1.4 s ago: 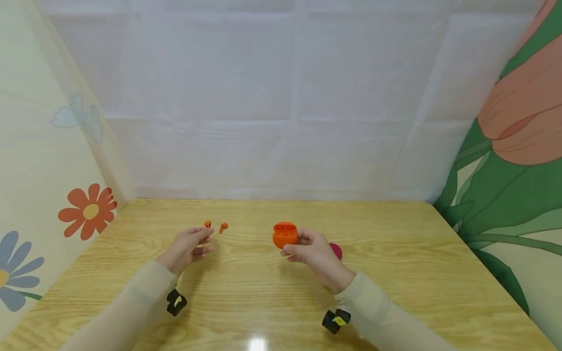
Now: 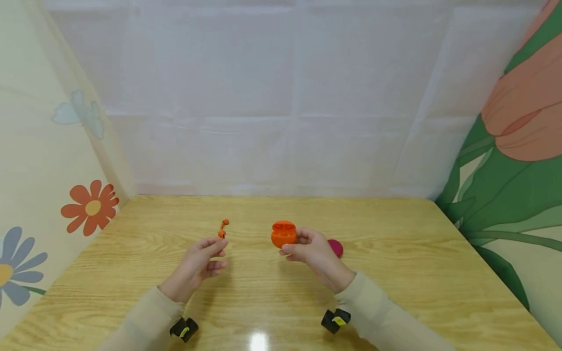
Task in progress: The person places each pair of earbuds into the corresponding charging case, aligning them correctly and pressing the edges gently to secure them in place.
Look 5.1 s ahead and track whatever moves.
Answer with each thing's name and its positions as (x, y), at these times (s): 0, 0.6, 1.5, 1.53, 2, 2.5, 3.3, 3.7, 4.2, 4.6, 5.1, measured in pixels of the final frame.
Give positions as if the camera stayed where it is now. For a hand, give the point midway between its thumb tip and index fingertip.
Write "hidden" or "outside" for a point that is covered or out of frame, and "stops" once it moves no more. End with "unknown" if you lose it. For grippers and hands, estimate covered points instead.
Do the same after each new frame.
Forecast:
orange charging case: (284, 235) (282, 236) (279, 239) stops
orange earbud: (221, 234) (230, 234) (241, 234) (241, 234) (249, 234) (256, 232) (265, 232) (267, 231) (268, 234) (268, 236) (269, 238)
left hand: (229, 243) (236, 243) (248, 243) (249, 243) (257, 243) (265, 242) (276, 241) (277, 241) (272, 232) (274, 236) (264, 236)

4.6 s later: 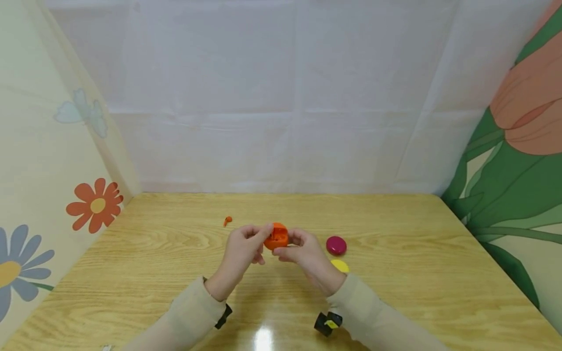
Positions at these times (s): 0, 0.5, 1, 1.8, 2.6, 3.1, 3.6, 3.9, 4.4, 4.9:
left hand: (276, 234) (266, 234) (242, 240) (228, 239) (222, 232) (224, 230) (224, 228) (227, 227) (231, 226) (232, 225)

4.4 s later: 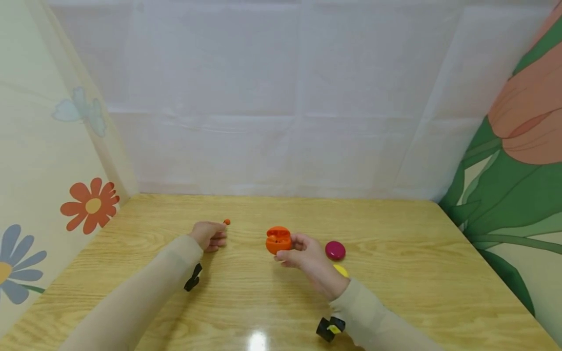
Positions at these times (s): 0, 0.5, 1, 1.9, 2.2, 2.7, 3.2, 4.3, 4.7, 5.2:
orange earbud: (227, 222) (226, 222) (226, 221) (231, 221) (233, 224) (234, 231) (236, 232) (249, 236) (256, 236) (270, 234)
left hand: (229, 229) (230, 228) (231, 228) (234, 230) (236, 232) (237, 239) (239, 239) (252, 244) (260, 245) (275, 243)

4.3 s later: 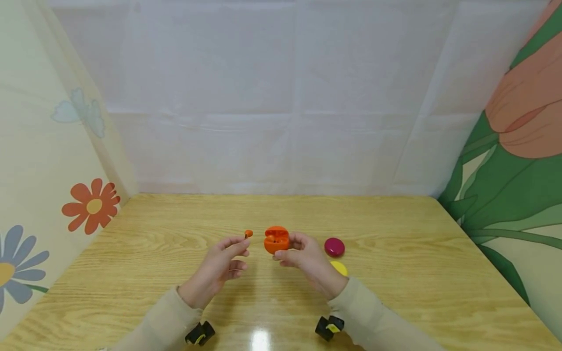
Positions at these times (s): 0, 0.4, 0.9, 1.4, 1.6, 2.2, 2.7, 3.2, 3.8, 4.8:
orange earbud: (249, 234) (255, 234) (269, 232) (279, 233) (280, 234) (281, 237) (282, 239) (283, 241) (285, 235) hidden
left hand: (251, 242) (259, 243) (274, 240) (282, 242) (283, 242) (283, 242) (284, 243) (281, 241) (271, 233) (279, 233)

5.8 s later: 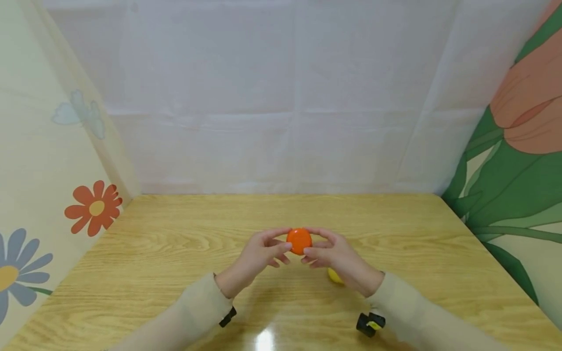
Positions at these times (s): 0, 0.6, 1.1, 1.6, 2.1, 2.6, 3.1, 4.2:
orange charging case: (299, 241) (306, 241) (312, 237) (318, 233) (326, 231) (331, 227) (333, 223) hidden
left hand: (296, 238) (304, 239) (311, 236) (317, 233) (325, 230) (330, 225) (332, 222) unknown
right hand: (308, 239) (316, 240) (322, 238) (329, 235) (337, 233) (341, 228) (343, 226) unknown

